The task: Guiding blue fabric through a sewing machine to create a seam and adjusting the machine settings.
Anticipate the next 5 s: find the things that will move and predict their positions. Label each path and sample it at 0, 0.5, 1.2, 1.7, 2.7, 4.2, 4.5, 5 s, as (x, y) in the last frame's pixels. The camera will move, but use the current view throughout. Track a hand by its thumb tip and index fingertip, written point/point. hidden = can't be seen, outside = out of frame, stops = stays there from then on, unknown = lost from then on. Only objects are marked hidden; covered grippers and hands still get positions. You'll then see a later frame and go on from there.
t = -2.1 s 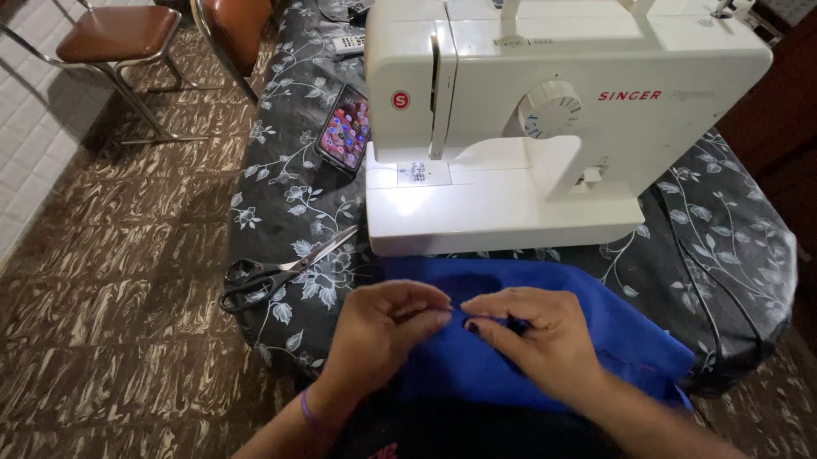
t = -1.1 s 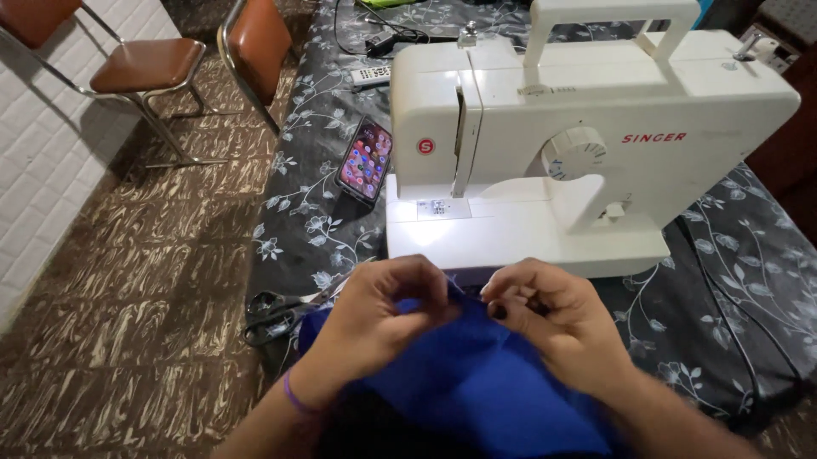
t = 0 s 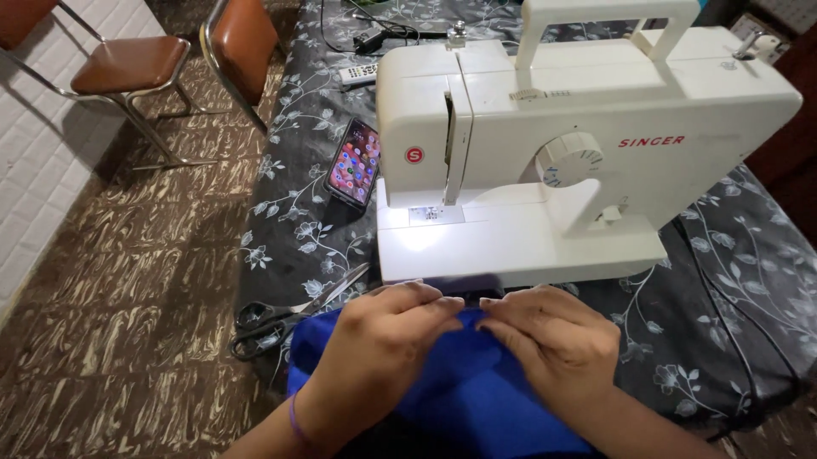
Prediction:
blue fabric: (466, 382) (468, 386) (460, 384) (459, 388) (449, 362) (448, 341) (454, 326) (465, 335)
left hand: (456, 322)/(460, 304) (464, 309)/(466, 308) (450, 311)/(462, 309) (466, 330)/(465, 317) (432, 244)/(429, 240) (420, 248)/(440, 235) (413, 239)/(445, 225) (406, 246)/(441, 235)
right hand: (485, 316)/(486, 309) (488, 314)/(486, 316) (492, 319)/(482, 317) (493, 334)/(481, 330) (452, 260)/(441, 253) (440, 232)/(452, 243) (442, 231)/(449, 242) (441, 236)/(445, 243)

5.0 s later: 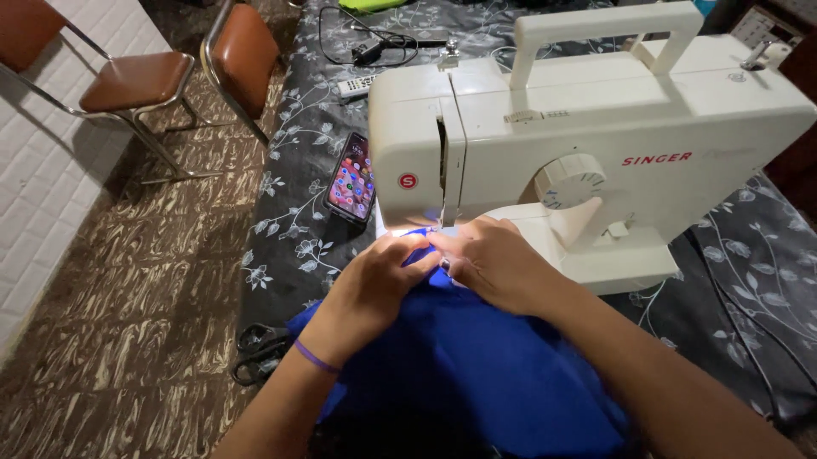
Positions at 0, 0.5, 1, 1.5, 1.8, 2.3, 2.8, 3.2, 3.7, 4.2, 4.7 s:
blue fabric: (466, 363) (463, 359) (459, 355) (457, 349) (455, 353) (456, 352) (454, 349) stops
left hand: (405, 269)/(441, 257) (408, 264)/(447, 252) (409, 260)/(447, 251) (421, 261)/(445, 251) (425, 263)/(443, 259) (395, 286)/(433, 267) (404, 276)/(433, 266) (408, 273)/(436, 251) (403, 275)/(442, 241) (415, 271)/(439, 251) (408, 269)/(437, 249)
right hand: (437, 264)/(444, 266) (449, 250)/(438, 253) (492, 211)/(486, 221) (491, 214)/(485, 212) (480, 212)/(476, 200) (450, 249)/(447, 242) (445, 251)/(437, 244) (446, 251)/(456, 261) (450, 252)/(432, 242) (445, 247)/(461, 264) (484, 228)/(483, 230)

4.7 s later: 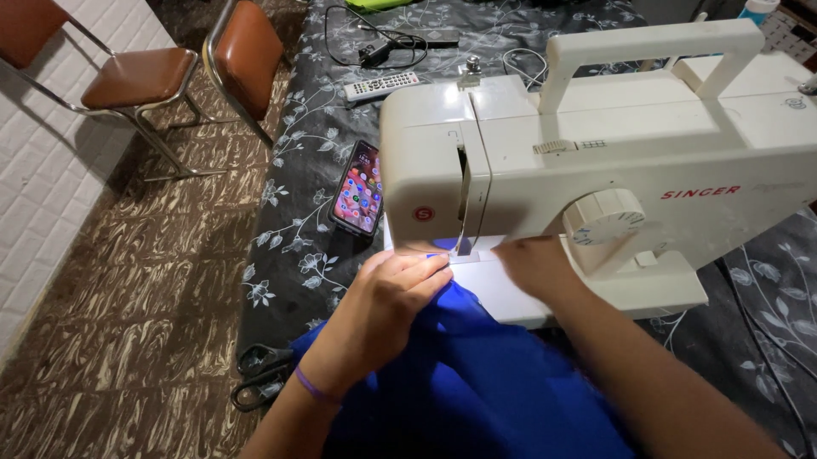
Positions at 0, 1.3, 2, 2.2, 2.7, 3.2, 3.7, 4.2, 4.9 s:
blue fabric: (466, 380) (459, 383) (436, 381) (415, 372) (421, 408) (423, 391) stops
left hand: (421, 295)/(452, 273) (408, 296)/(428, 266) (341, 299)/(343, 281) (320, 271)/(319, 253) (441, 304)/(444, 294) (442, 308)/(455, 298) (440, 308)/(453, 299) (438, 308)/(453, 297) (431, 312)/(457, 294)
right hand: (499, 245)/(496, 246) (484, 268)/(501, 287) (485, 339)/(513, 355) (483, 329)/(509, 346) (469, 359)/(486, 370) (465, 358)/(486, 369) (459, 364)/(477, 375) (463, 368)/(481, 379) (461, 370)/(477, 382)

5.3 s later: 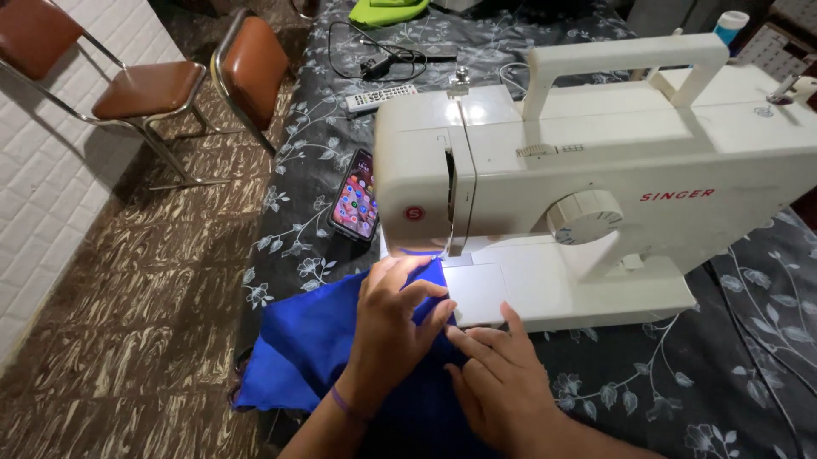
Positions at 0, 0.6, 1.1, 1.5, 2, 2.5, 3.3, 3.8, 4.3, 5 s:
blue fabric: (408, 393) (412, 395) (419, 382) (422, 377) (422, 375) (421, 371) (420, 376) (420, 384) (417, 390) (415, 390)
left hand: (450, 303)/(441, 294) (447, 306)/(432, 296) (449, 307)/(425, 305) (447, 306)/(425, 303) (446, 306)/(423, 303) (445, 306)/(424, 301) stops
right hand: (448, 368)/(463, 378) (427, 389)/(462, 383) (555, 238)/(636, 194) (540, 222)/(621, 229) (543, 242)/(621, 213) (526, 247)/(580, 247) (457, 316)/(469, 306) (482, 321)/(461, 335) (434, 357)/(469, 374) (443, 368)/(456, 375)

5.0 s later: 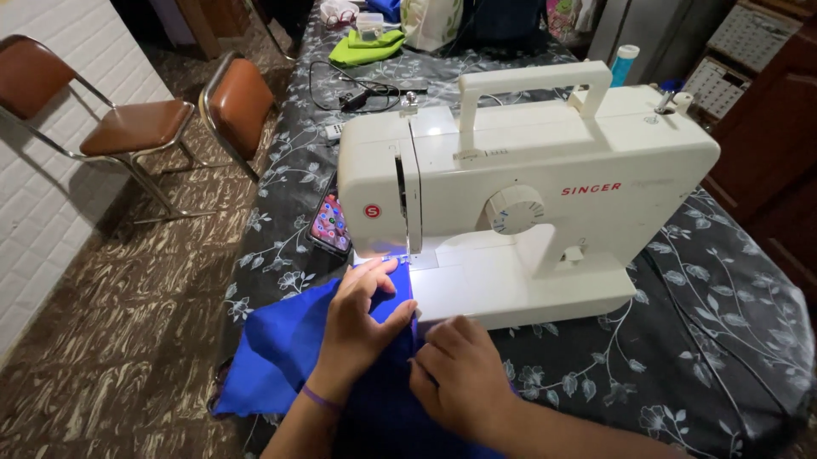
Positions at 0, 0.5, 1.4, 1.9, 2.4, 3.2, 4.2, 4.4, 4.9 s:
left hand: (411, 303)/(389, 298) (395, 292)/(394, 283) (405, 300)/(406, 272) (405, 302)/(411, 278) (406, 302)/(411, 279) (406, 303)/(410, 278) (406, 303)/(410, 277) (405, 302)/(409, 275) (406, 303)/(395, 269)

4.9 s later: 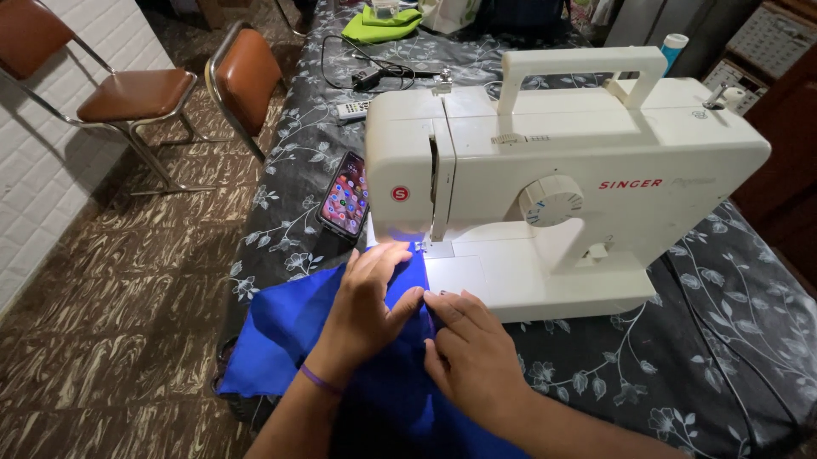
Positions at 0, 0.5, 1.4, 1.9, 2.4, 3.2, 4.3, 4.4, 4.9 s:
blue fabric: (389, 370) (389, 363) (383, 356) (381, 355) (384, 347) (335, 336) (350, 333) (353, 332) (362, 334)
left hand: (419, 291)/(410, 256) (419, 287)/(408, 252) (416, 279)/(406, 247) (415, 276)/(411, 242) (373, 357)/(365, 311) (252, 334)/(270, 338) (413, 279)/(416, 279) stops
right hand: (425, 338)/(443, 351) (426, 332)/(442, 344) (428, 326)/(437, 331) (427, 322)/(443, 334) (426, 330)/(444, 332) (428, 331)/(441, 350) (440, 321)/(448, 332) (441, 319)/(444, 329) (433, 323)/(441, 331)

